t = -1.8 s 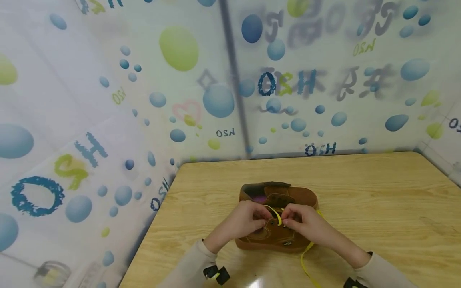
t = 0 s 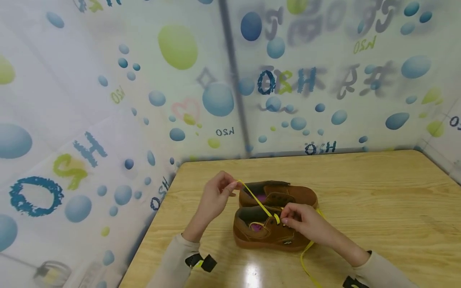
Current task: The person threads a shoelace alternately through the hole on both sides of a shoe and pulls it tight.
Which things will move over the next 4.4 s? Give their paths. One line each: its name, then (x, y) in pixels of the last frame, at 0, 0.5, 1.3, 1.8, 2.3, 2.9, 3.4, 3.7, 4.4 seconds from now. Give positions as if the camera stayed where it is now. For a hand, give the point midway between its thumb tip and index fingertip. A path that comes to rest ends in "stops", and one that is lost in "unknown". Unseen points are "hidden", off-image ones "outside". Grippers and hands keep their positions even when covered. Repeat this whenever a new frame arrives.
yellow shoelace: (269, 214) (269, 216) (280, 214) (277, 215) (281, 214) stops
right hand: (278, 222) (278, 222) (276, 213) stops

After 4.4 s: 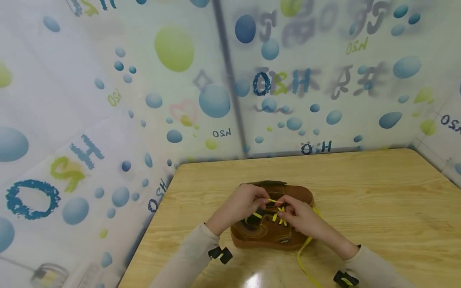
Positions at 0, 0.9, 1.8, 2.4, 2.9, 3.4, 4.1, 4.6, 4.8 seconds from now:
left hand: (265, 200) (261, 206) (271, 204) (269, 213) (271, 213) (271, 210) (261, 209) (263, 207) (257, 211)

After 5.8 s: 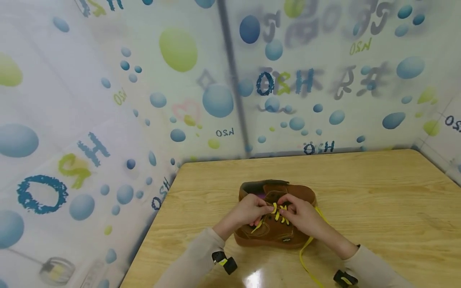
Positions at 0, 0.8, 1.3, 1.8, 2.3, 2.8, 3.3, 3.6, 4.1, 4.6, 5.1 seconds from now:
yellow shoelace: (277, 212) (276, 212) (277, 211) (270, 213) (276, 213) (276, 213) (267, 213) (264, 213) (265, 214) (265, 215) (270, 214)
left hand: (268, 214) (264, 208) (255, 212) (232, 223) (250, 206) (257, 206) (255, 213) (257, 214) (260, 217) (260, 216) (267, 216)
right hand: (274, 208) (273, 209) (273, 209) (275, 209) (275, 205) (276, 206) (265, 211) (265, 210) (267, 220) (268, 218) (270, 217)

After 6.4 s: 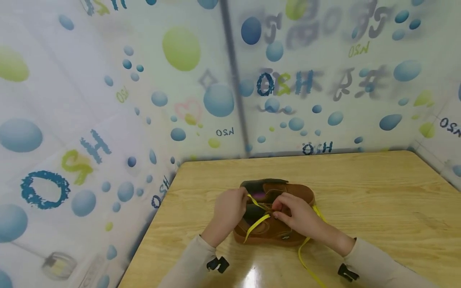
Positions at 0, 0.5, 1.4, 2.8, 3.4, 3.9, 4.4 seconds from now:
left hand: (246, 198) (257, 195) (261, 207) (259, 213) (263, 209) (265, 205) (249, 199)
right hand: (270, 213) (263, 209) (264, 208) (267, 204) (266, 204) (263, 198) (263, 209)

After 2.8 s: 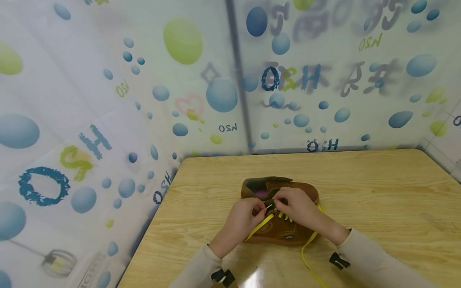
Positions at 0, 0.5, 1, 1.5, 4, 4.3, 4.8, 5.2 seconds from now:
yellow shoelace: (272, 214) (273, 214) (275, 211) (268, 213) (282, 210) stops
yellow shoelace: (307, 244) (307, 244) (307, 244) (307, 244) hidden (312, 236) (317, 216) (309, 204)
left hand: (262, 212) (266, 209) (268, 204) (252, 198) (261, 221) stops

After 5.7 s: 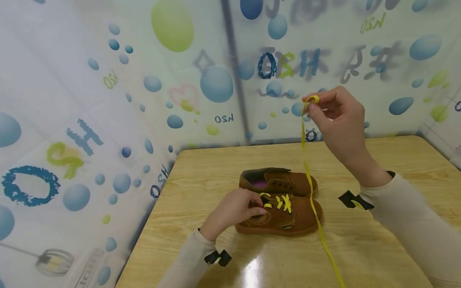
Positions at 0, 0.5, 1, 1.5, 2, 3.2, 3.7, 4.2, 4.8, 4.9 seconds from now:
yellow shoelace: (311, 192) (302, 194) (305, 198) (308, 204) (308, 204) (308, 232) (309, 233) (307, 232) (304, 214) (304, 213)
left hand: (261, 213) (264, 183) (278, 187) (269, 183) (289, 192) (286, 187) (287, 186) (286, 189) (282, 164) (281, 160)
right hand: (308, 105) (295, 157) (298, 168) (292, 182) (295, 179) (291, 192) (291, 191) (290, 196) (289, 188) (288, 188)

